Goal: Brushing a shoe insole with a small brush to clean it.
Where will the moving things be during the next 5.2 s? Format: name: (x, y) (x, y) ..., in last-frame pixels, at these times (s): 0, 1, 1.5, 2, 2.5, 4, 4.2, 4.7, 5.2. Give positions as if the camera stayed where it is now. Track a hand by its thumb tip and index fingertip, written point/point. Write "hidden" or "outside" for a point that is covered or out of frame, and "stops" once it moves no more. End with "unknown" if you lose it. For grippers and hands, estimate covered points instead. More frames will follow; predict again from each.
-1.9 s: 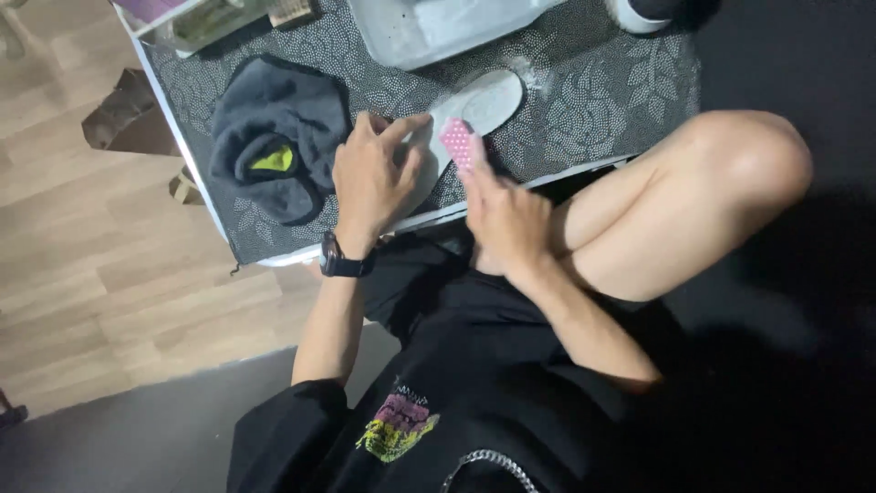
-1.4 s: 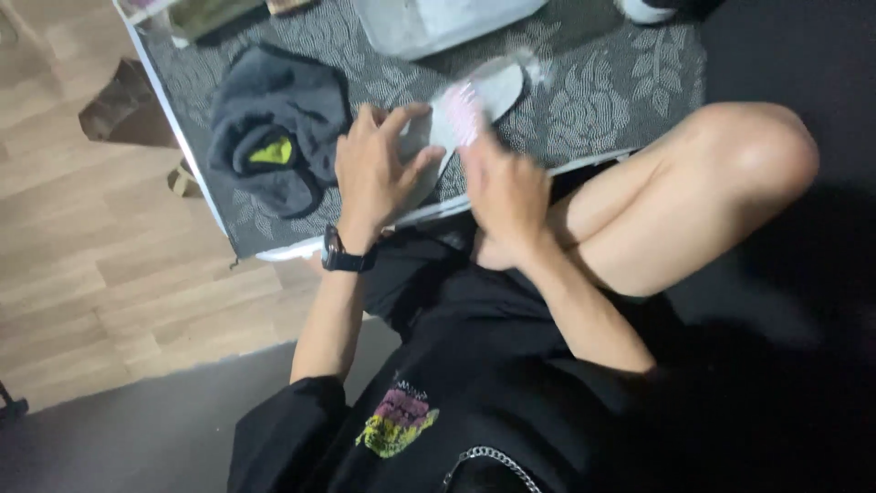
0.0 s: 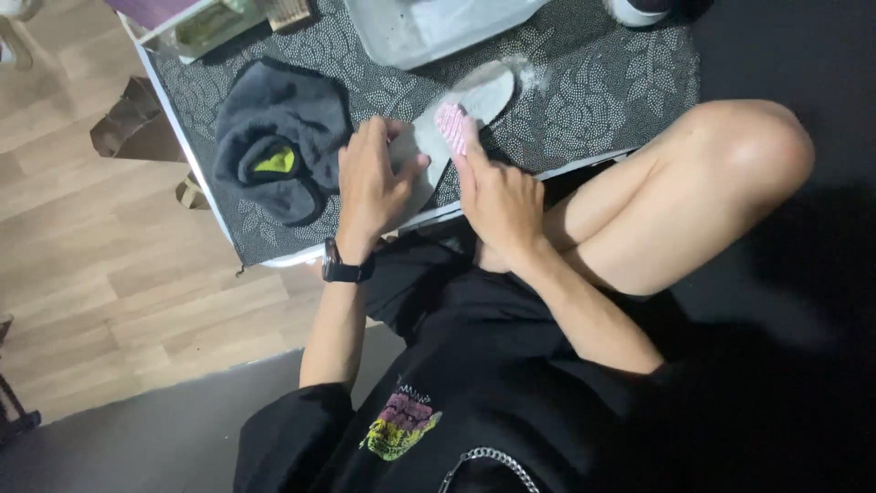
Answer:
small pink brush: (456, 131) (488, 84) (463, 140) (483, 109) (505, 77) (546, 67) (430, 144) (406, 159) (474, 96)
left hand: (424, 157)/(404, 126) (415, 168)/(374, 107) (411, 166)/(403, 128) (417, 160)/(406, 127) (415, 175)/(407, 140) (406, 163)/(386, 139) (408, 160)/(386, 138) (394, 171)/(374, 139) (391, 167)/(370, 140)
right hand: (482, 135)/(497, 88) (475, 122)/(480, 84) (483, 153)/(495, 110) (493, 129)/(510, 87) (498, 129)/(505, 92) (532, 103)/(551, 65) (451, 160)/(457, 117) (431, 177)/(425, 138) (483, 133)/(478, 95)

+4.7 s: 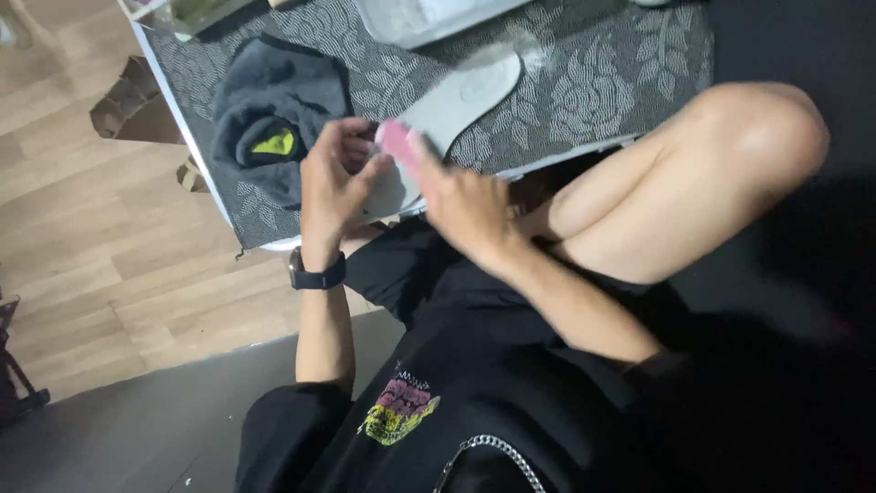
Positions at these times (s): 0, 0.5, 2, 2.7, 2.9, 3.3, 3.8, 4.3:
small pink brush: (402, 147) (471, 81) (541, 95) (515, 52) (447, 108) (471, 112) (469, 105) (461, 98)
light grey shoe insole: (439, 119) (436, 119) (454, 129) (441, 114) (436, 123) (438, 126) (429, 139) (432, 129)
left hand: (389, 160)/(368, 126) (387, 156)/(365, 128) (395, 154)/(410, 123) (392, 151)/(387, 134) (390, 154)/(385, 139) (389, 156)/(387, 141) (388, 163)/(385, 147) (383, 159)/(381, 144)
right hand: (428, 166)/(422, 125) (480, 120)/(476, 79) (531, 140)/(561, 85) (499, 100)/(508, 79) (466, 136)/(475, 96) (484, 139)/(502, 94) (475, 126)/(486, 83) (476, 123)/(479, 80)

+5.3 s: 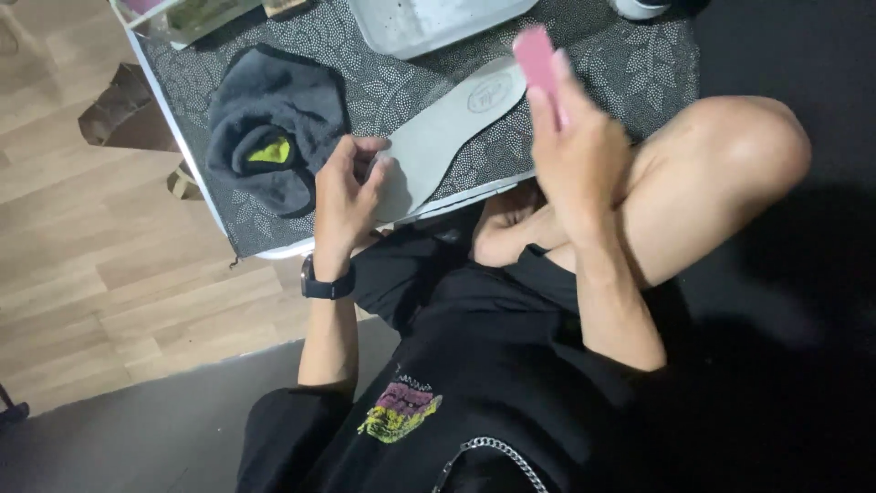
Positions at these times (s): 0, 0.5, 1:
light grey shoe insole: (441, 130) (453, 112) (448, 112)
left hand: (389, 164)/(384, 148) (405, 145)/(395, 127) (428, 154)/(411, 133)

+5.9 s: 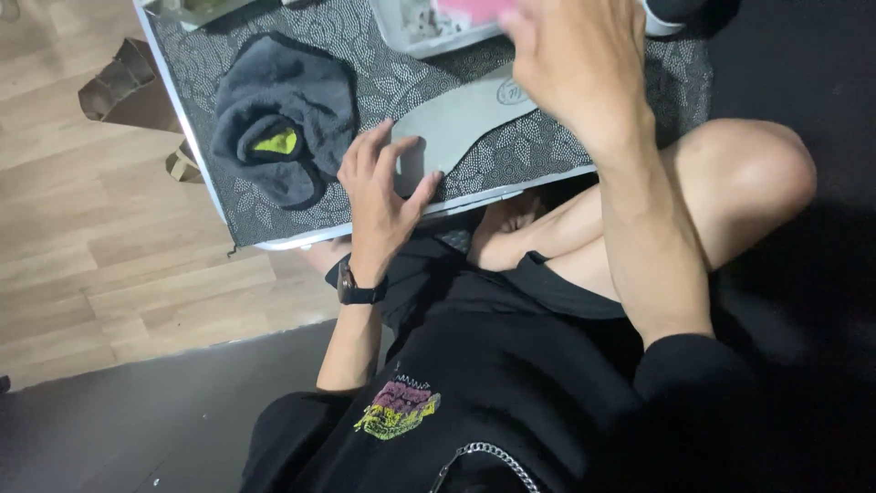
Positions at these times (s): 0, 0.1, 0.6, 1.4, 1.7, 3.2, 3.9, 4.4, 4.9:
small pink brush: (476, 8) (481, 33) (497, 123) (507, 112) (530, 86) (570, 80) (522, 112) (500, 109) (552, 73)
light grey shoe insole: (461, 118) (464, 109) (472, 112) (481, 110) (489, 104) (501, 111) (488, 104) (487, 108) (493, 110)
left hand: (440, 174)/(418, 137) (439, 173)/(417, 136) (439, 155)/(426, 124) (442, 153)/(444, 110) (496, 118)/(481, 83) (503, 126)/(491, 84) (494, 117)/(483, 72) (478, 131)/(470, 80) (458, 152)/(444, 91)
right hand: (520, 3)/outside (523, 11)/(524, 8) (508, 162)/(516, 148) (513, 130)/(528, 97) (535, 117)/(549, 87) (551, 122)/(567, 94) (529, 128)/(545, 92) (521, 131)/(539, 94) (527, 114)/(539, 85)

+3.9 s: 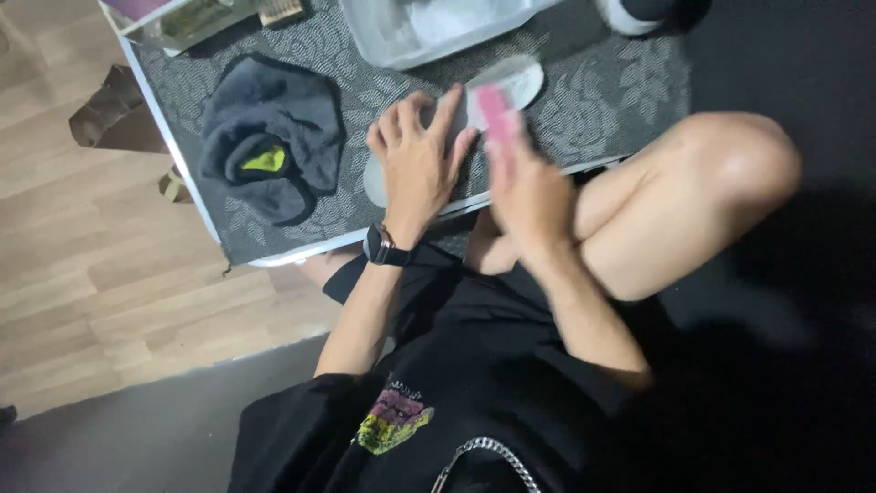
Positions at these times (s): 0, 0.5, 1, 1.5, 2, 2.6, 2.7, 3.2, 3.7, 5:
small pink brush: (497, 118) (476, 116) (525, 77) (494, 91) (478, 133) (489, 118) (516, 80) (492, 90) (440, 116) (466, 129)
left hand: (470, 125)/(455, 81) (456, 139)/(442, 90) (437, 161)/(417, 102) (431, 159)/(397, 96) (432, 156)/(408, 98) (432, 164)/(403, 116) (432, 169)/(403, 120) (419, 191)/(410, 165) (419, 184)/(405, 173) (414, 191)/(405, 188)
right hand: (505, 133)/(519, 96) (499, 136)/(514, 99) (503, 119)/(513, 90) (496, 115)/(500, 87) (497, 141)/(507, 101) (498, 137)/(505, 104) (497, 141)/(502, 114) (490, 133)/(502, 96) (442, 156)/(451, 120) (479, 158)/(499, 120)

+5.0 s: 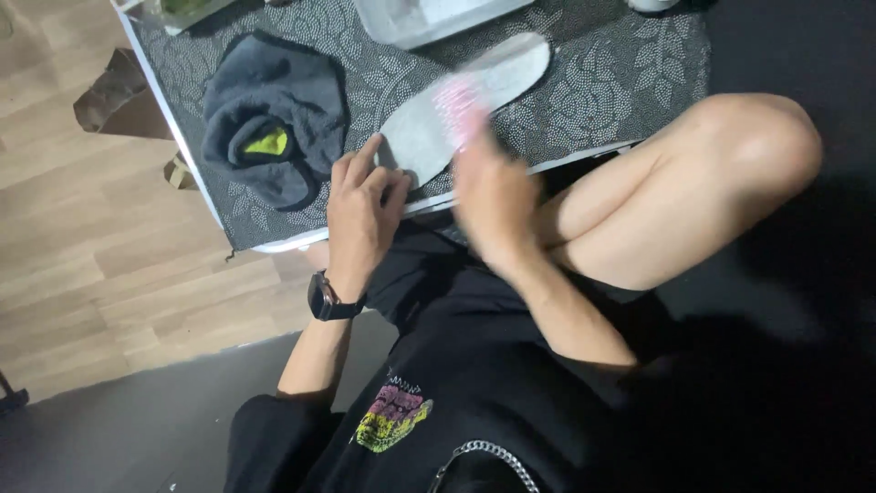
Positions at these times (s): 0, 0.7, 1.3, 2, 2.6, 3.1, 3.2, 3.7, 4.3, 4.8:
small pink brush: (463, 112) (407, 125) (502, 99) (387, 155) (384, 183) (411, 167) (458, 135) (397, 137) (465, 93) (546, 58)
light grey shoe insole: (456, 105) (459, 93) (458, 101) (461, 96) (471, 121) (467, 106) (469, 103) (465, 94) stops
left hand: (408, 178)/(399, 175) (396, 172)/(351, 146) (390, 177)/(346, 144) (375, 167)/(324, 128) (351, 175)/(329, 97) (338, 175)/(319, 88) (374, 173)/(326, 93) (407, 174)/(350, 104) (427, 156)/(405, 120) (432, 159)/(406, 127)
right hand: (476, 143)/(498, 102) (432, 150)/(427, 113) (475, 154)/(482, 115) (415, 180)/(415, 136) (405, 206)/(402, 165) (429, 190)/(430, 150) (457, 168)/(462, 130) (436, 159)/(438, 114) (484, 125)/(498, 86) (525, 106)/(544, 71)

